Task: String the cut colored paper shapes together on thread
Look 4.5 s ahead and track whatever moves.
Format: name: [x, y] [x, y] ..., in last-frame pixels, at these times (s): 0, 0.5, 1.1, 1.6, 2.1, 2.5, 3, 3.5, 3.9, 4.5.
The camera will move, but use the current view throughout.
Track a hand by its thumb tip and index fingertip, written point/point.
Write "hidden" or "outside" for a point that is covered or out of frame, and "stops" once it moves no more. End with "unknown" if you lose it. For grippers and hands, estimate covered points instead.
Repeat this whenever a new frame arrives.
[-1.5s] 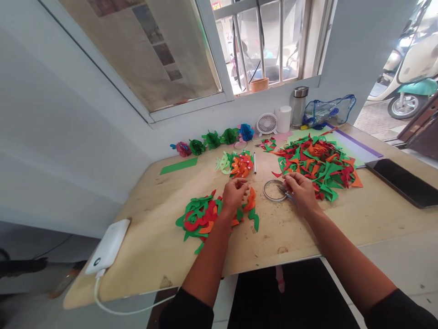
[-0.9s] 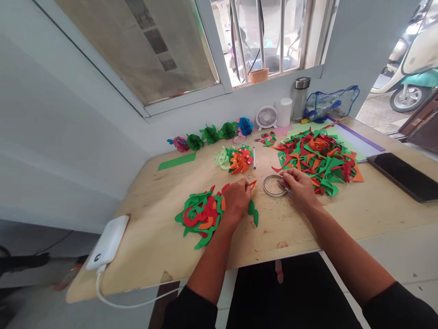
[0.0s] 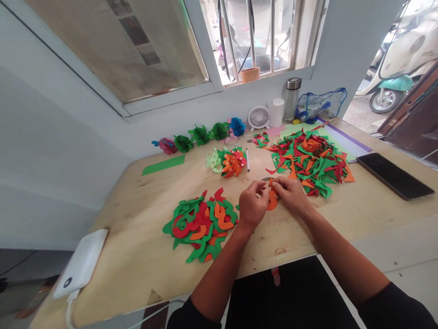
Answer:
orange wavy paper shape: [272, 196] [272, 197] [260, 194] [249, 196] [242, 187] stops
thin white tape roll: [268, 181] [268, 181] [268, 181] [268, 181] [267, 187] [265, 186] [258, 179] stops
blue-handled thread snips: hidden hidden [286, 194] [280, 187] [282, 187] [280, 184] [290, 180] [286, 196] [272, 181] hidden
left hand: [268, 191]/[268, 185] [269, 193]/[268, 183] [259, 189]/[258, 183] [242, 189]/[244, 183] [274, 201]/[274, 198] [273, 197]/[273, 198] [264, 188]/[264, 188] [263, 189]/[263, 183] [262, 189]/[263, 183] [262, 190]/[264, 179]
right hand: [272, 185]/[270, 191] [271, 183]/[271, 190] [286, 180]/[282, 180] [279, 185]/[282, 186] [278, 189]/[282, 186] [279, 187]/[281, 184] [288, 171]/[284, 172] [273, 181]/[270, 184] [270, 185]/[271, 193] [269, 187]/[267, 193]

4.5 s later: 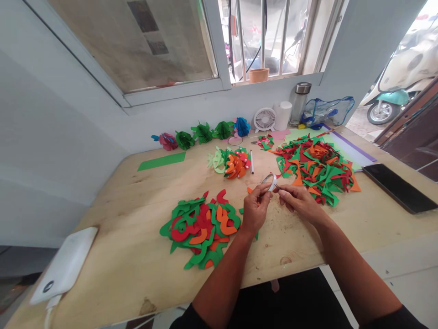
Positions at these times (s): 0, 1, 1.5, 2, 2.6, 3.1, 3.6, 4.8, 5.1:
thin white tape roll: [270, 183] [272, 187] [270, 187] [276, 188] stops
blue-handled thread snips: hidden [290, 201] [280, 186] [281, 187] [280, 187] [279, 187] [280, 188] [282, 188] [283, 190]

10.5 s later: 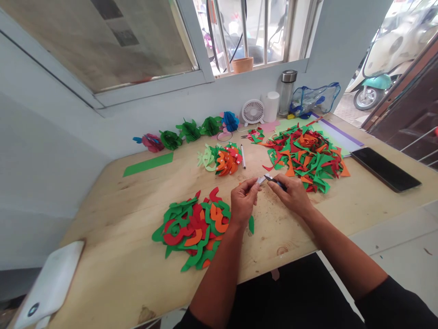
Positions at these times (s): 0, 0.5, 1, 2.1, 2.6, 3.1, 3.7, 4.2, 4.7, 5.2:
left hand: [261, 184]/[260, 179] [261, 185]/[261, 178] [268, 189]/[268, 180] [265, 187]/[264, 183] [261, 186]/[260, 182] [260, 185]/[259, 182] [261, 186]/[261, 182] [262, 186]/[261, 182] [264, 186]/[261, 179] [277, 185]/[280, 181]
right hand: [269, 184]/[274, 190] [268, 185]/[270, 185] [269, 184]/[271, 183] [270, 185]/[272, 187] [270, 184]/[271, 180] [265, 190]/[268, 187] [263, 192]/[267, 190] [264, 190]/[270, 192] [267, 185]/[272, 180] [272, 181]/[276, 177]

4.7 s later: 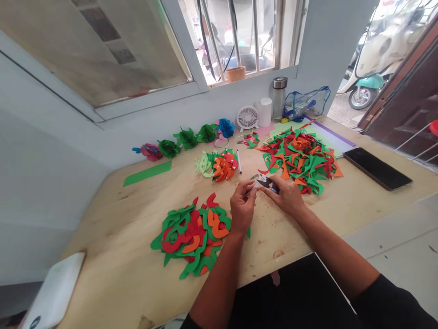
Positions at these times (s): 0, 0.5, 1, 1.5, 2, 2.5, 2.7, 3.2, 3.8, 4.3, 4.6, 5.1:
blue-handled thread snips: [270, 185] [274, 182] [267, 186] [263, 191] [262, 192] [262, 192] [261, 192] [261, 192] [260, 193] [260, 194] [260, 194] [264, 192]
left hand: [257, 190]/[255, 183] [271, 189]/[273, 184] [254, 187]/[254, 184] [255, 189]/[257, 183] [254, 189]/[256, 185] [254, 189]/[255, 188] [254, 189]/[255, 188] [253, 189]/[256, 188] [250, 189]/[250, 181] [251, 191]/[252, 182] [251, 190]/[253, 182] [247, 186]/[242, 181]
right hand: [261, 189]/[266, 184] [266, 184]/[270, 180] [263, 188]/[269, 185] [261, 193]/[264, 190] [259, 194]/[263, 191] [258, 194]/[264, 191] [257, 195]/[264, 191] [257, 195]/[264, 192] [256, 197]/[262, 192] [257, 197]/[262, 193] [257, 197]/[262, 194] [259, 195]/[266, 190]

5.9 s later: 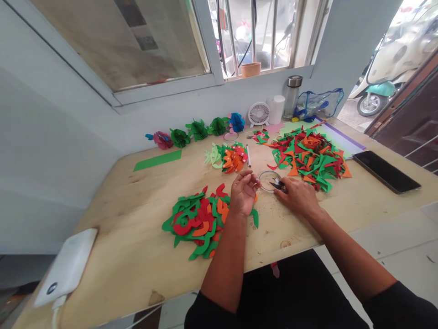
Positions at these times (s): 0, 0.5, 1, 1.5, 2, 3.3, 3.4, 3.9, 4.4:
orange wavy paper shape: [256, 196] [256, 196] [256, 196] [247, 190] [248, 179] [246, 185] [246, 185] [251, 186] [255, 183]
blue-handled thread snips: [279, 186] [283, 189] [289, 193] [295, 197] stops
left hand: [250, 177]/[250, 174] [247, 176]/[246, 172] [225, 174]/[226, 171] [228, 177]/[227, 174] [230, 179]/[234, 173] [243, 181]/[243, 177] [242, 181]/[243, 177] [249, 184]/[245, 177] [250, 184]/[242, 173]
right hand: [276, 189]/[282, 187] [281, 191]/[285, 186] [274, 191]/[275, 194] [254, 192]/[257, 196] [253, 184]/[255, 191] [252, 185]/[255, 189] [252, 186]/[255, 190] [258, 179]/[259, 174] [255, 182]/[259, 172]

